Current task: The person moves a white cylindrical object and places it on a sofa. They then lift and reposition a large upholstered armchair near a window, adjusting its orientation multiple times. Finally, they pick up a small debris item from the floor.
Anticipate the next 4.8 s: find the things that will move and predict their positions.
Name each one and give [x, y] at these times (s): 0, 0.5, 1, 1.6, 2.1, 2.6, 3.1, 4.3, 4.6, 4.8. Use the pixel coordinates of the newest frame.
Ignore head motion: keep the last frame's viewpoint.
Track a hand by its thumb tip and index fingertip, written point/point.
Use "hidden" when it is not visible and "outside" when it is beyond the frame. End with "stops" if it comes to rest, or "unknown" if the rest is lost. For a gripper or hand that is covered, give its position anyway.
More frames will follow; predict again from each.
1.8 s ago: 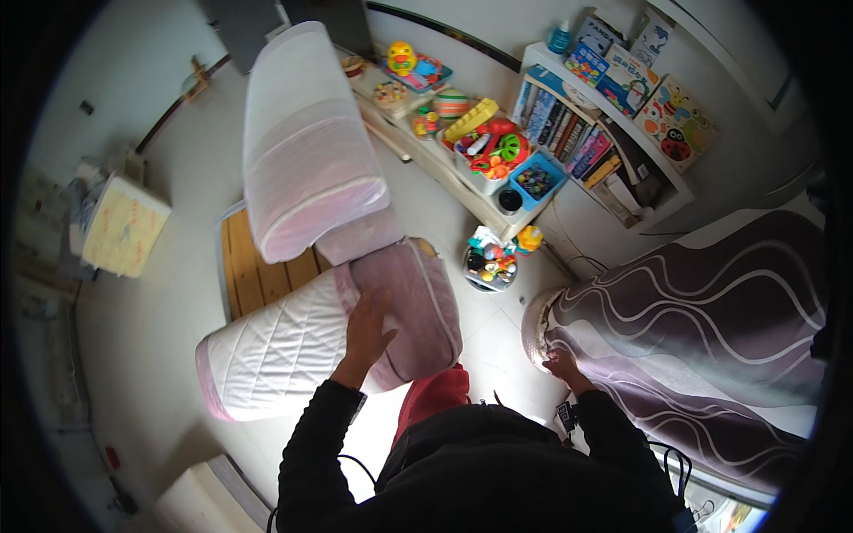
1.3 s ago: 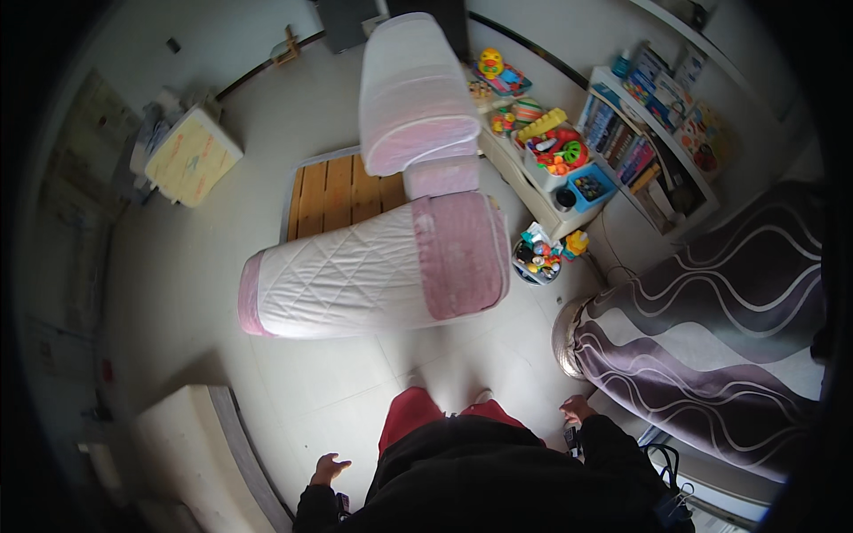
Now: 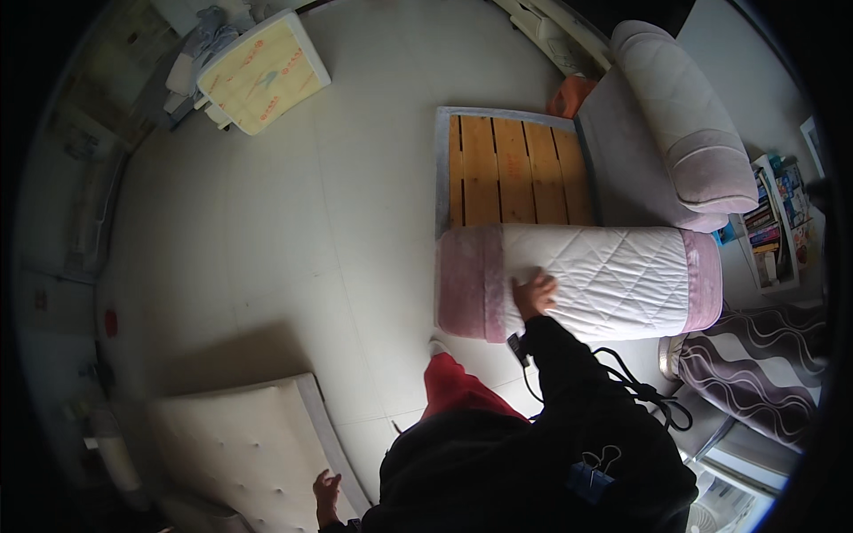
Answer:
left hand: [339, 475]/[326, 468] [283, 411]/[282, 412] [268, 202]/[266, 193] [284, 137]/[284, 145] [419, 20]/[428, 15] [514, 8]/[534, 9] [619, 41]/[640, 32] [637, 51]/[647, 47] [641, 52]/[647, 50] [650, 59]/[658, 57]
right hand: [512, 281]/[540, 272] [475, 296]/[477, 266] [460, 297]/[497, 301] [469, 185]/[481, 194] [439, 154]/[443, 168] [500, 111]/[502, 123] [498, 107]/[485, 124] [666, 95]/[659, 136] [673, 101]/[668, 143] [681, 115]/[675, 157]

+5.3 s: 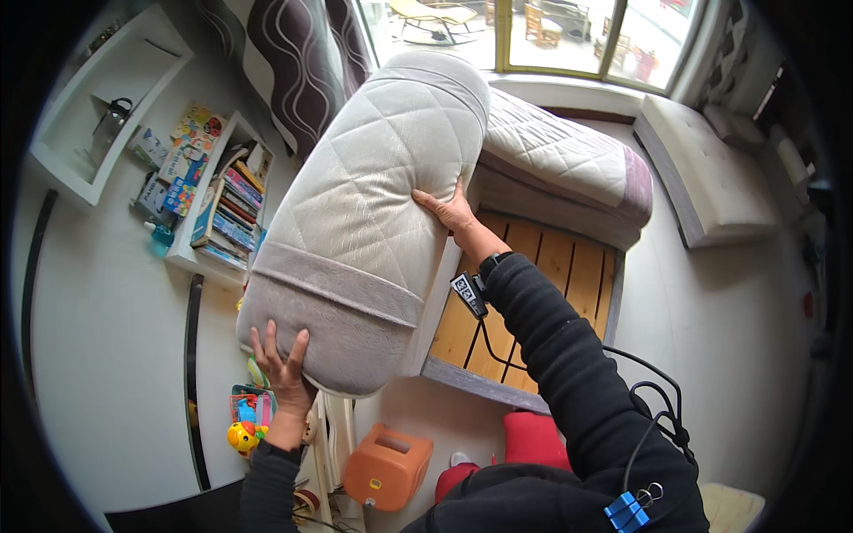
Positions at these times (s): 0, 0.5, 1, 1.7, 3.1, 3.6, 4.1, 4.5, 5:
left hand: [314, 360]/[307, 340] [329, 381]/[309, 341] [265, 317]/[262, 297] [320, 361]/[276, 314] [319, 373]/[279, 330] [311, 372]/[277, 332] [305, 358]/[276, 361] [294, 356]/[297, 350] [308, 375]/[314, 361]
right hand: [414, 197]/[460, 178] [399, 270]/[429, 212] [403, 385]/[413, 310] [630, 443]/[639, 438] [655, 428]/[658, 427] [665, 407]/[668, 406] [631, 408]/[635, 404] [637, 416]/[640, 414] [652, 385]/[656, 383]

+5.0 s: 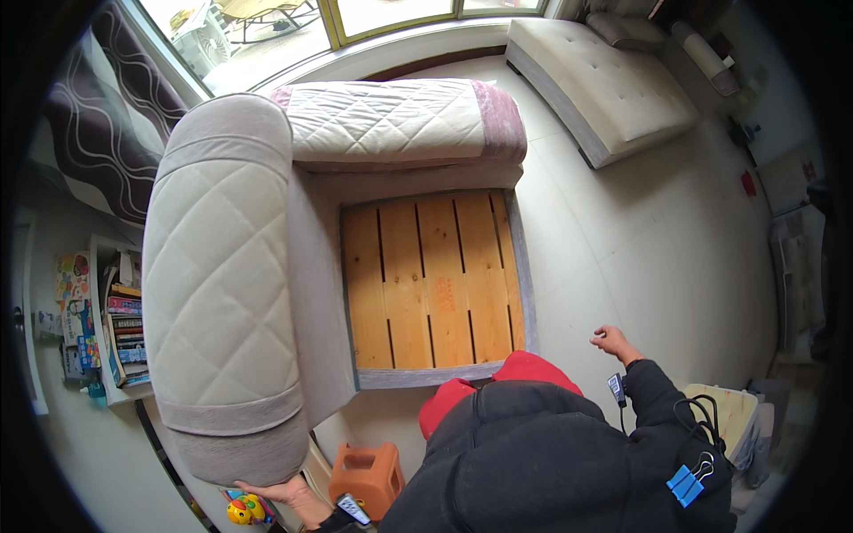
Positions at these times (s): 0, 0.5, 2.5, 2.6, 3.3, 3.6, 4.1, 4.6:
pink and white upholstered armchair with wooden slat base: [340, 253] [344, 258] [361, 246] [361, 246] [341, 200] [333, 178] [332, 179] [332, 170]
left hand: [235, 483]/[238, 459] [290, 483]/[292, 461] [284, 458]/[254, 471] [281, 455]/[254, 469] [224, 348]/[180, 341] [194, 304]/[158, 286] [188, 295]/[152, 268] [174, 292]/[142, 268]
right hand: [589, 341]/[595, 335] [382, 332]/[387, 297] [312, 456]/[296, 430] [311, 455]/[293, 429] [251, 346]/[230, 291] [223, 302]/[207, 250] [265, 314]/[247, 263] [479, 417]/[498, 407]

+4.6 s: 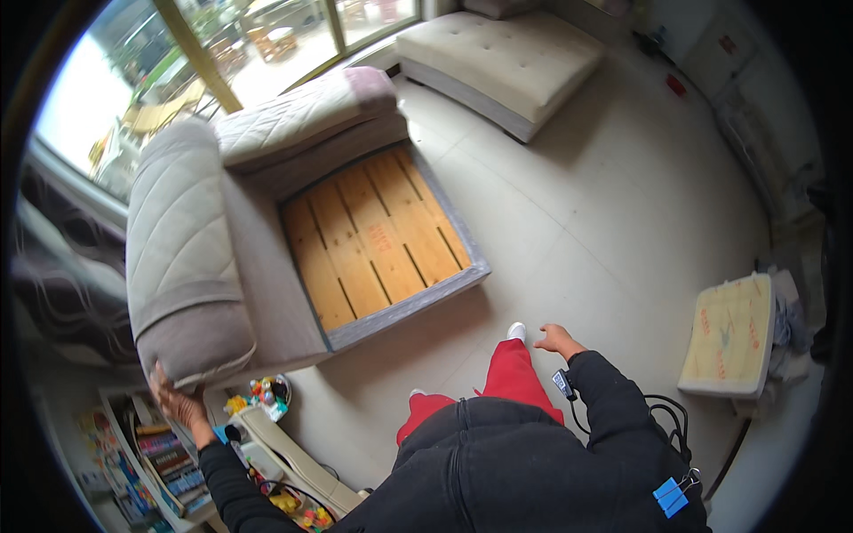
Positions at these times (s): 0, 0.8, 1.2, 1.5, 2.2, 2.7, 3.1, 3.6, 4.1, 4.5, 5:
left hand: [197, 385]/[157, 365] [402, 356]/[387, 368] [406, 144]/[390, 142] [399, 131]/[387, 146] [357, 130]/[353, 152] [348, 124]/[362, 145] [352, 130]/[371, 149] [343, 112]/[349, 131] [336, 115]/[347, 134] [354, 109]/[350, 134] [425, 131]/[435, 143]
right hand: [533, 346]/[542, 329] [577, 199]/[578, 194] [593, 166]/[596, 165] [523, 95]/[523, 94] [391, 71]/[392, 74] [381, 91]/[383, 93] [388, 96]/[389, 99] [355, 90]/[356, 93] [358, 81]/[355, 86] [409, 69]/[409, 73] [372, 76]/[371, 80]

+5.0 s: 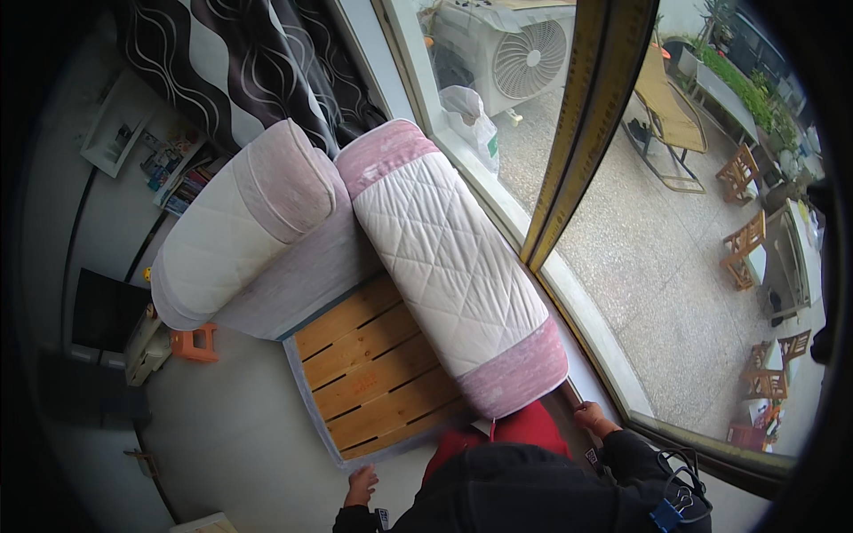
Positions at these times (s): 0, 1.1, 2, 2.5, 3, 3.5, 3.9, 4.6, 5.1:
left hand: [372, 466]/[369, 468] [406, 422]/[397, 414] outside outside [250, 526]/[254, 529] [199, 414]/[200, 415] [185, 322]/[188, 314] [204, 267]/[212, 260] [222, 233]/[233, 227]
right hand: [575, 415]/[574, 411] [584, 435]/[581, 434] [511, 410]/[514, 411] [426, 429]/[427, 429] [281, 407]/[282, 397] [274, 366]/[279, 358] [221, 330]/[227, 325] [176, 299]/[185, 296] [170, 289]/[182, 297]

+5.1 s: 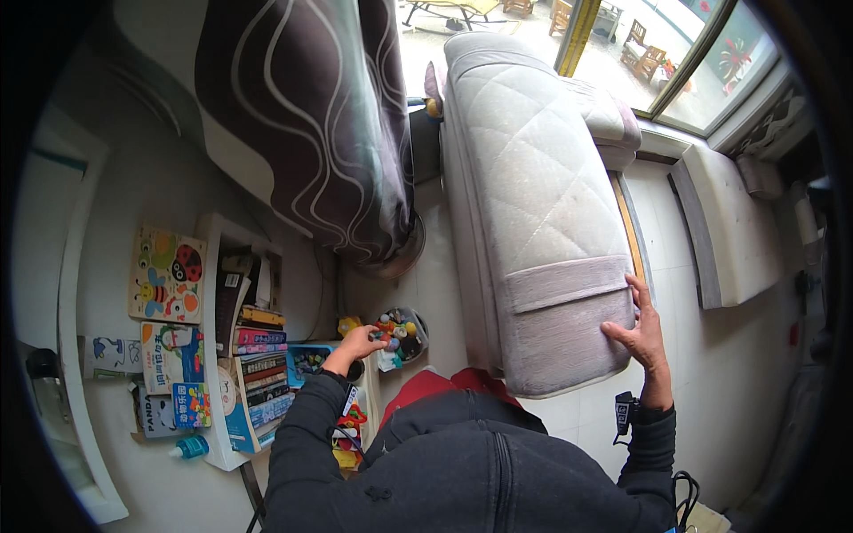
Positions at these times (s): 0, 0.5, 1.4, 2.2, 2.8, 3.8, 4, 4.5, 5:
folded silver foil mat: [424, 144] [424, 144] [424, 144] [395, 98] [402, 112] [436, 163] [427, 207] [403, 265] [423, 422]
left hand: [386, 345]/[377, 331] [423, 142]/[413, 129] [411, 134]/[406, 129] [407, 129]/[404, 123] [437, 151]/[440, 145] [446, 265]/[460, 266] [440, 306]/[455, 307] [437, 347]/[441, 342] [444, 421]/[449, 416]
right hand: [604, 329]/[629, 278] [606, 312]/[634, 281] [562, 223]/[607, 188] unknown

